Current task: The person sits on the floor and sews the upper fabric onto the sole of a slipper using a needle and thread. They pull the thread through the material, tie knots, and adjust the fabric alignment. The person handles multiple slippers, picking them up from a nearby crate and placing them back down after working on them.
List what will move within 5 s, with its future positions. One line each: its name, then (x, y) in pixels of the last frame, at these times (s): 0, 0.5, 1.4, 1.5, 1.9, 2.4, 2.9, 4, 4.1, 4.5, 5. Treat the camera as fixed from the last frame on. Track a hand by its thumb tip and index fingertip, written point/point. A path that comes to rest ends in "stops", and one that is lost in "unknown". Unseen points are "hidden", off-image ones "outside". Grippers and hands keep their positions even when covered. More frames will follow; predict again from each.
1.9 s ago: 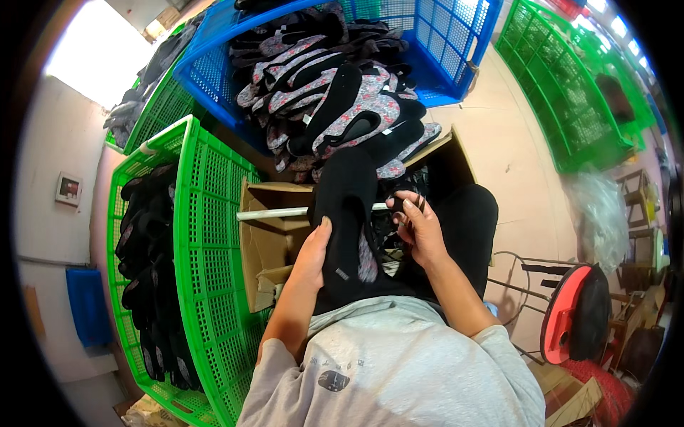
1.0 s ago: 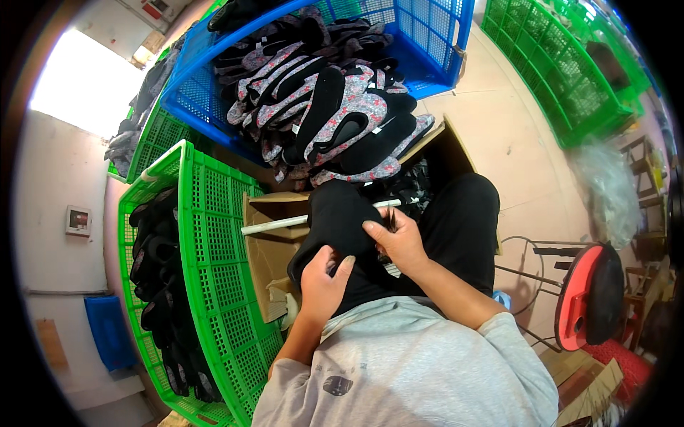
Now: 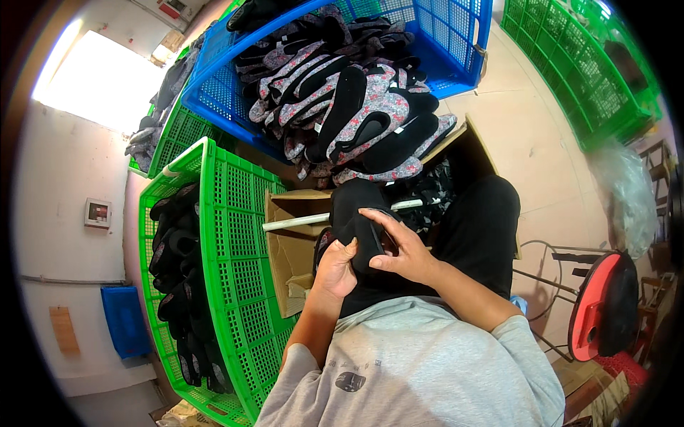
black fabric slipper: (358, 243) (374, 247) (353, 236) (366, 225) (388, 212) (402, 212) (401, 222) (373, 251) (382, 261) (384, 258) (375, 286)
thread snips with green cord: (387, 241) hidden hidden hidden hidden hidden hidden hidden hidden hidden (414, 262)
left hand: (354, 240)/(365, 223) (385, 247)/(373, 269) (413, 248)/(399, 248) (420, 254)/(398, 256) (435, 259)/(413, 249) (362, 190)/(373, 178) (364, 201)/(374, 187) (328, 193)/(336, 184) (366, 214)/(372, 210) (376, 227)/(362, 221) (391, 268)/(386, 251)
right hand: (369, 265)/(368, 213) (411, 220)/(397, 221) (415, 226)/(398, 230) (417, 227)/(396, 229) (433, 231)/(409, 235) (432, 240)/(407, 235) (432, 250)/(404, 228) (415, 280)/(402, 238) (415, 286)/(397, 247) (406, 285)/(388, 265) (427, 255)/(407, 240)

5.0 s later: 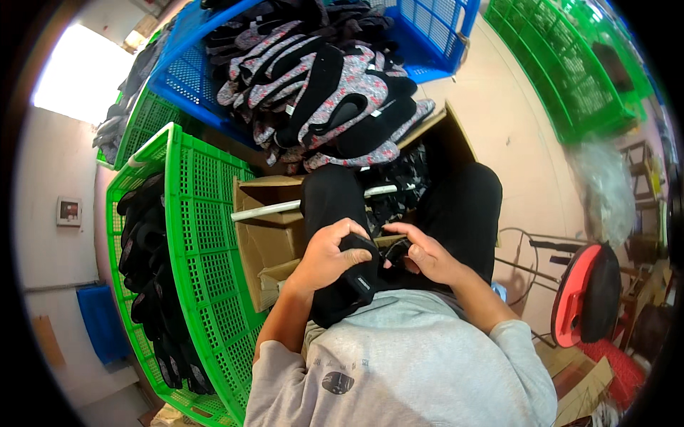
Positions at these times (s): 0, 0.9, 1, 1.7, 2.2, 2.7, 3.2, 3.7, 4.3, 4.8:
black fabric slipper: (355, 278) (363, 278) (363, 278) (365, 277) (366, 276) (367, 277) (368, 277) (363, 273) (128, 337) outside
thread snips with green cord: (395, 252) (391, 244) (390, 244) (390, 243) (392, 241) (402, 225) (400, 234) (408, 225) (211, 342) (217, 399)
left hand: (371, 258)/(366, 240) (382, 261)/(372, 236) (380, 261)/(372, 236) (383, 260)/(377, 234) (385, 258)/(378, 234) (384, 261)/(376, 237) (384, 259)/(380, 235) (385, 259)/(383, 231) (139, 364)/(137, 364) (305, 410)/(299, 410)
right hand: (410, 244)/(388, 228) (394, 251)/(389, 239) (393, 251)/(388, 238) (396, 250)/(392, 238) (399, 248)/(393, 238) (405, 227)/(400, 219) (389, 244)/(385, 237) (411, 230)/(415, 233) outside outside

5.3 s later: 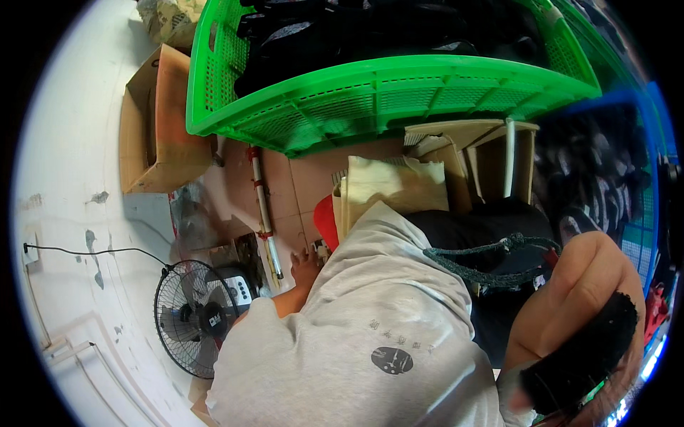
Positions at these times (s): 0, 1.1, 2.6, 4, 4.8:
thread snips with green cord: (550, 262) (545, 259) (500, 262) (485, 263) (481, 262)
red-framed eyeglasses: hidden (487, 258) (520, 225) (488, 223) (483, 225)
cream wiping cloth: hidden hidden (524, 203) (502, 204) (492, 208)
left hand: (321, 262)/(314, 247) (314, 183)/(308, 183) (517, 198)/(523, 197) (500, 196)/(502, 196) (495, 194)/(494, 198)
right hand: (541, 395)/(550, 402) (527, 281)/(519, 263) (495, 254)/(502, 255) (474, 255)/(484, 254) (470, 257)/(478, 255)

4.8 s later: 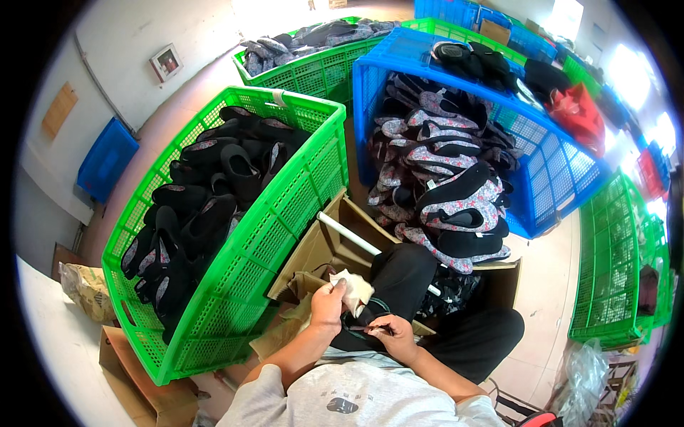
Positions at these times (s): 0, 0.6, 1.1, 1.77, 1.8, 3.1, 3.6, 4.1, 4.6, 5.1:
thread snips with green cord: (381, 328) (380, 328) (383, 324) (387, 321) (388, 320) (379, 322) (396, 314) (394, 313) (390, 315) (388, 315)
red-framed eyeglasses: (356, 306) (354, 307) (350, 306) (363, 297) (366, 293) (352, 278) (388, 270) (378, 274) stops
cream wiping cloth: (353, 288) (351, 285) (354, 284) (354, 279) (354, 279) (363, 293) (349, 286) (365, 302) (397, 332) (468, 391)
left hand: (343, 280)/(349, 280) (342, 282)/(349, 279) (349, 278)/(351, 274) (340, 276)/(351, 274) (339, 276)/(352, 276) (358, 288)/(362, 286) (341, 287)/(349, 282) (473, 421)/(497, 408) (474, 422)/(482, 417) outside
right hand: (369, 333)/(372, 327) (369, 333)/(372, 326) (371, 326)/(370, 319) (377, 321)/(376, 316) (377, 319)/(377, 315) (368, 321)/(367, 316) (387, 311)/(389, 305) (383, 311)/(385, 306) (381, 312)/(381, 307) (379, 312)/(379, 307)

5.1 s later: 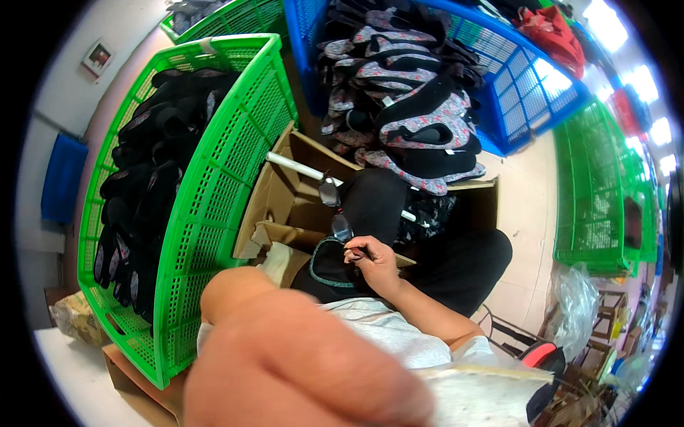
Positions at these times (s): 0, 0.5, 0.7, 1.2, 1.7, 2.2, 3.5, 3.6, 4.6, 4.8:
cream wiping cloth: (476, 397) (366, 410) (428, 388) (501, 373) hidden hidden (228, 291) (230, 294) (305, 366) (304, 369)
left hand: outside outside outside outside/(473, 420) outside/(500, 401) (512, 413)/(537, 383) (200, 297)/(220, 278) (196, 306)/(222, 281) (319, 372)/(315, 364) (319, 377)/(315, 370)
right hand: (349, 253)/(348, 246) (346, 254)/(343, 249) (347, 255)/(344, 248) (349, 255)/(347, 247) (352, 252)/(351, 247) (353, 253)/(352, 247) (358, 257)/(357, 252) (357, 257)/(357, 252) (361, 252)/(360, 248) (361, 252)/(362, 249)

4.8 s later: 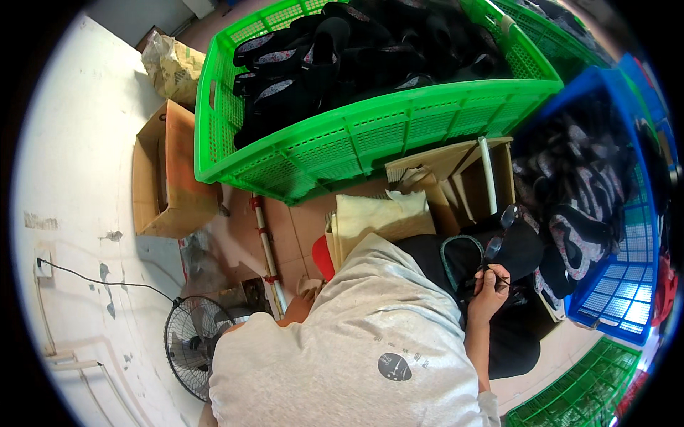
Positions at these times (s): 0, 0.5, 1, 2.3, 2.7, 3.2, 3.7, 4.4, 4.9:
thread snips with green cord: (484, 280) (482, 278) (482, 279) (605, 369) (592, 374) (534, 338) (524, 320) (524, 321) (516, 324)
red-framed eyeglasses: (501, 234) (499, 232) (499, 232) (592, 353) hidden hidden hidden hidden hidden
floral inside-out slipper: (575, 244) (575, 244) (575, 244) (575, 244) (575, 244) (575, 244) (575, 244) (576, 252) (515, 280)
left hand: (313, 305)/(316, 297) (307, 304)/(308, 297) (308, 297)/(306, 288) (595, 348)/(596, 327) (590, 406)/(602, 397) (605, 409)/(601, 394) (598, 294)/(605, 293) (575, 237)/(565, 231) (519, 259)/(520, 265)
right hand: (490, 269)/(491, 267) (486, 268)/(488, 266) (485, 269)/(486, 266) (561, 426)/(576, 415) (585, 376)/(593, 357) (534, 326)/(537, 315) (524, 310)/(526, 299) (523, 311)/(526, 302) (514, 313)/(517, 300)

